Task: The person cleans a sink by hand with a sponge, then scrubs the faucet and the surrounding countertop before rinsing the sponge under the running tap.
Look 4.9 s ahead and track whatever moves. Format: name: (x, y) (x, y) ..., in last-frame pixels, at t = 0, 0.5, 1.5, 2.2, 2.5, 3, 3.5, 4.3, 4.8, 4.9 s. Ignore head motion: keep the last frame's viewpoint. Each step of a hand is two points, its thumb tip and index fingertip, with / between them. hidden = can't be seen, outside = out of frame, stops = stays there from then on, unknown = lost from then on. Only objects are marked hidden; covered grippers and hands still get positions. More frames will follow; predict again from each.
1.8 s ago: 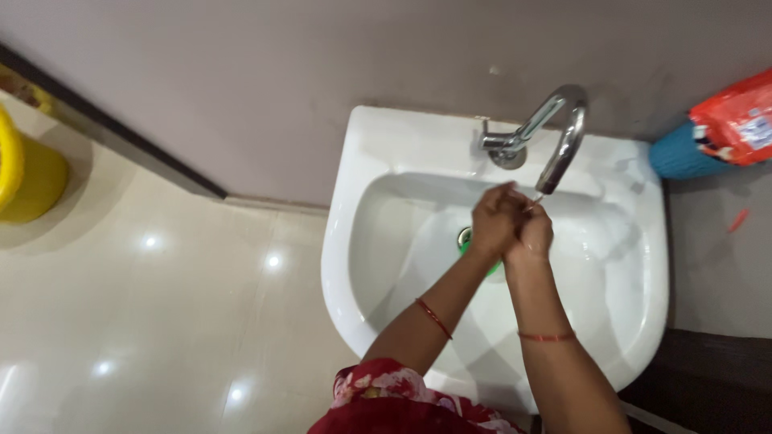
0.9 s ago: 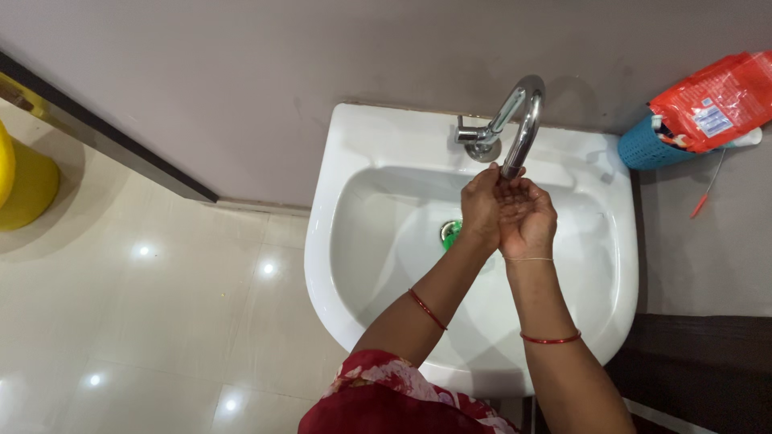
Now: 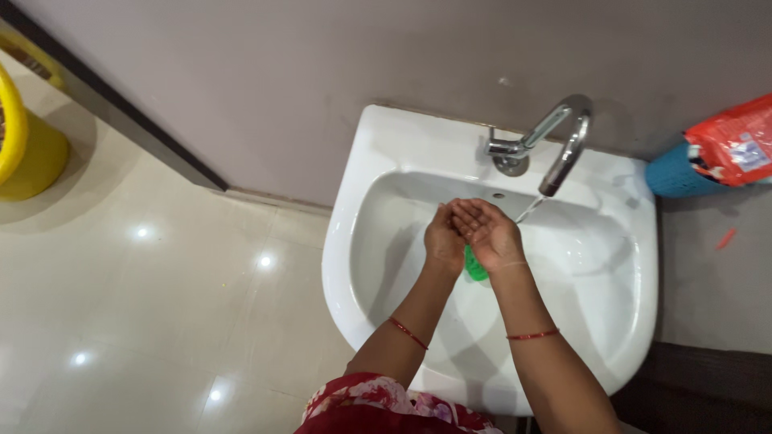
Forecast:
left hand: (441, 204)/(456, 199) (509, 180)/(525, 184) (367, 279)/(370, 264) (480, 377)/(460, 345) (539, 368)/(516, 342) (488, 217)/(481, 206) (489, 188)/(475, 172) (471, 189)/(493, 191) (492, 164)/(512, 168) (477, 181)/(490, 180)
right hand: (484, 203)/(474, 203) (551, 195)/(541, 193) (343, 307)/(355, 280) (441, 381)/(449, 359) (518, 403)/(515, 359) (498, 218)/(482, 223) (504, 190)/(477, 184) (511, 199)/(496, 195) (522, 185)/(508, 177) (509, 196)/(498, 187)

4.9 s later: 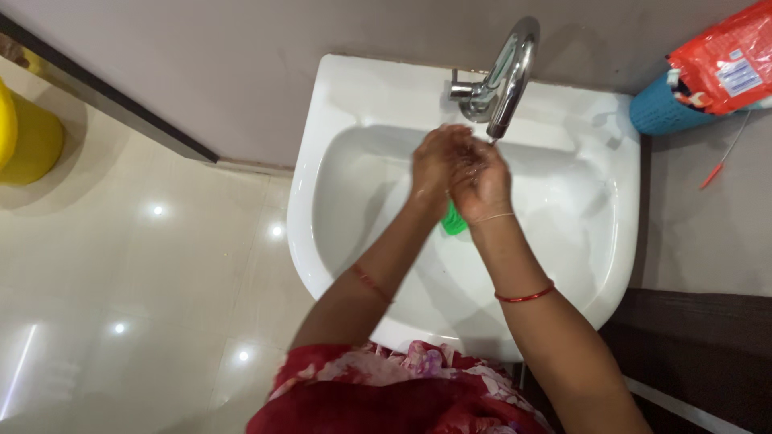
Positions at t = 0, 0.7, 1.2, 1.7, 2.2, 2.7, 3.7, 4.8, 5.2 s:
left hand: (446, 130)/(461, 128) (448, 144)/(467, 143) (452, 116)/(478, 114) (458, 258)/(465, 264) (512, 314)/(505, 294) (548, 264)/(542, 265) (464, 143)/(467, 151) (494, 154)/(514, 155) (581, 246)/(558, 237)
right hand: (483, 145)/(472, 137) (494, 143)/(482, 144) (498, 133)/(480, 121) (464, 277)/(461, 294) (456, 330)/(463, 327) (562, 283)/(573, 268) (472, 125)/(451, 122) (526, 171)/(512, 171) (549, 275)/(557, 245)

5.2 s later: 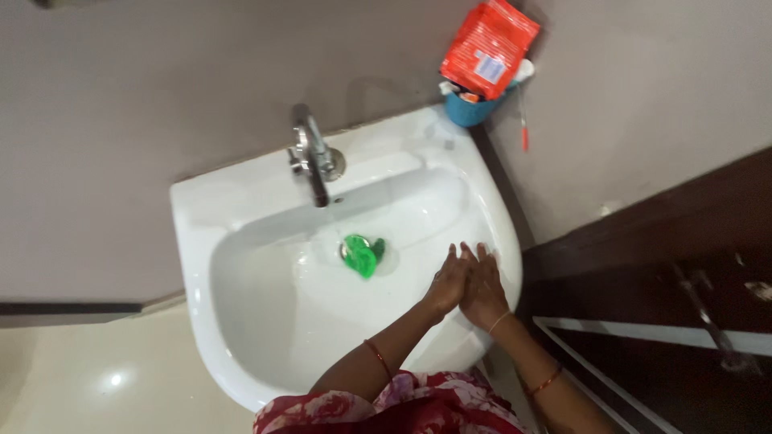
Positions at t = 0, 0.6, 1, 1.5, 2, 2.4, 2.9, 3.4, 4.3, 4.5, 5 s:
left hand: (466, 253)/(455, 248) (478, 213)/(467, 201) (360, 215)/(379, 212) (282, 246)/(306, 230) (290, 238)/(311, 225) (414, 202)/(414, 194) (288, 245)/(309, 232) (318, 232)/(334, 225) (311, 248)/(329, 238) (292, 238)/(314, 224) (340, 217)/(348, 211)
right hand: (461, 286)/(457, 255) (465, 200)/(498, 178) (375, 197)/(375, 168) (313, 222)/(311, 236) (320, 222)/(315, 232) (429, 195)/(423, 192) (318, 224)/(312, 235) (344, 218)/(340, 222) (343, 234)/(329, 240) (330, 229)/(310, 230) (359, 210)/(345, 208)

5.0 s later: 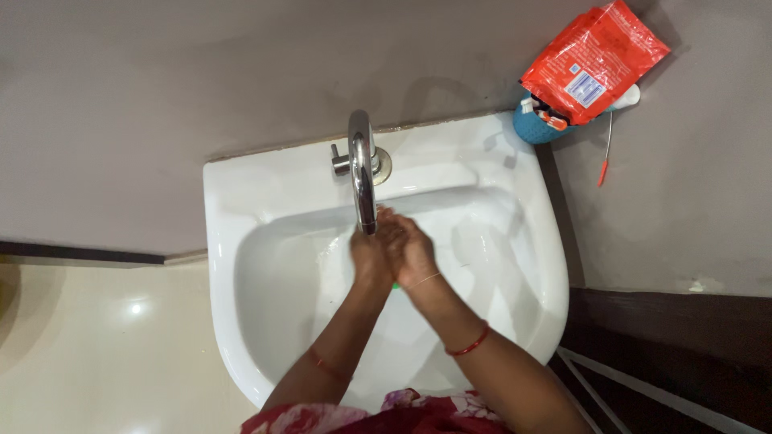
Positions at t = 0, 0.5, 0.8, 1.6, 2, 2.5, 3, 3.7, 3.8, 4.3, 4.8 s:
left hand: (376, 220)/(384, 214) (488, 250)/(480, 237) (366, 247)/(381, 241) (384, 215)/(402, 207) (513, 258)/(513, 249) (409, 242)/(419, 236) (322, 208)/(346, 200) (388, 289)/(409, 292) (405, 301)/(423, 309) (355, 220)/(376, 210) (343, 205)/(369, 199)
right hand: (396, 215)/(382, 210) (500, 234)/(493, 228) (407, 239)/(396, 239) (417, 214)/(404, 214) (538, 243)/(531, 240) (452, 253)/(442, 253) (380, 207)/(363, 206) (426, 298)/(412, 312) (434, 305)/(431, 324) (394, 222)/(381, 224) (390, 208)/(374, 205)

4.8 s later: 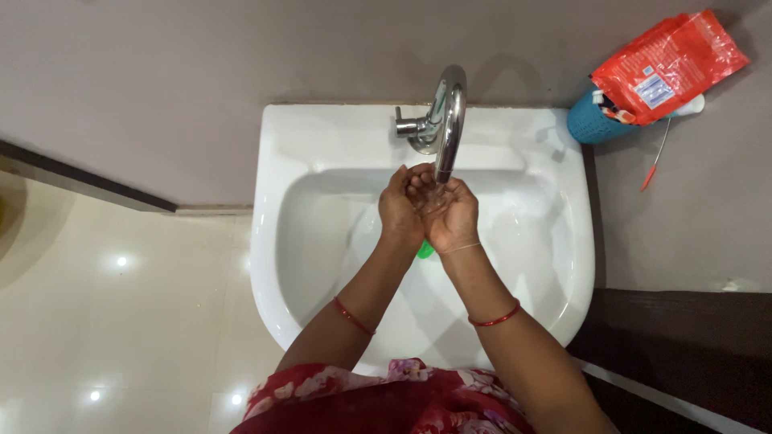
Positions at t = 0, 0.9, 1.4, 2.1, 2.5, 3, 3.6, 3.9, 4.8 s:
green scrubbing sponge: (426, 248) (426, 248) (416, 238) (467, 243) (401, 304) (431, 303) (455, 340) (453, 335) (417, 221)
left hand: (402, 167)/(428, 166) (536, 280)/(528, 257) (389, 250)/(374, 238) (421, 311)/(416, 279) (381, 315)/(379, 286) (427, 320)/(418, 296) (462, 337)/(446, 312) (448, 317)/(445, 317) (399, 125)/(393, 118)
right hand: (445, 178)/(431, 172) (545, 251)/(532, 251) (423, 227)/(431, 229) (465, 272)/(468, 236) (407, 335)/(397, 291) (425, 328)/(426, 288) (438, 355)/(438, 320) (450, 350)/(457, 327) (412, 215)/(414, 197)

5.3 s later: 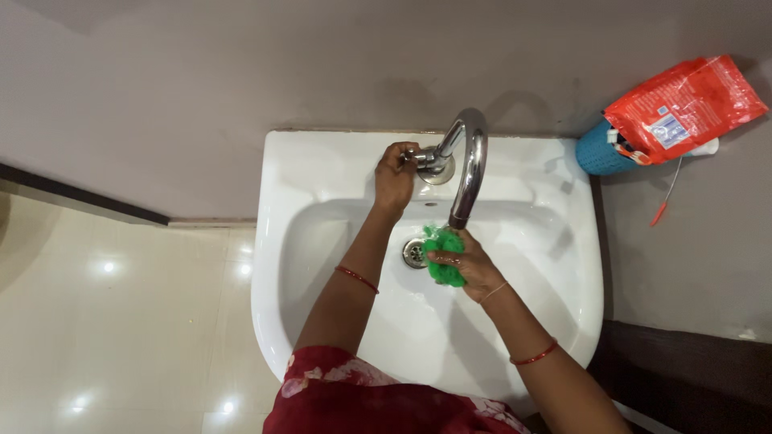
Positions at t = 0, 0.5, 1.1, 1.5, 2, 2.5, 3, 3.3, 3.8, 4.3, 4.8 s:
green scrubbing sponge: (444, 256) (475, 293) (505, 315) (419, 277) stops
red detergent packet: (684, 110) (684, 110) (684, 110) (684, 110) (685, 109) (612, 218) (480, 281) (462, 279) (436, 297) (431, 298) (427, 302)
left hand: (413, 160)/(417, 150) (416, 287)/(410, 287) (449, 325)/(440, 304) (513, 293)/(498, 261) (522, 259)/(507, 234) (495, 278)/(473, 241) (453, 312)/(457, 311) (444, 319)/(449, 320) (352, 313)/(350, 298) (344, 315)/(342, 299) (344, 314)/(341, 298)
right hand: (433, 250)/(438, 235) (466, 304)/(468, 274) (492, 289)/(502, 294) (560, 233)/(564, 221) (673, 130)/(701, 111) (644, 220)/(637, 216) (512, 301)/(545, 271) (463, 315)/(465, 295) (455, 303)/(453, 293) (450, 303)/(446, 294) (449, 307)/(447, 297)

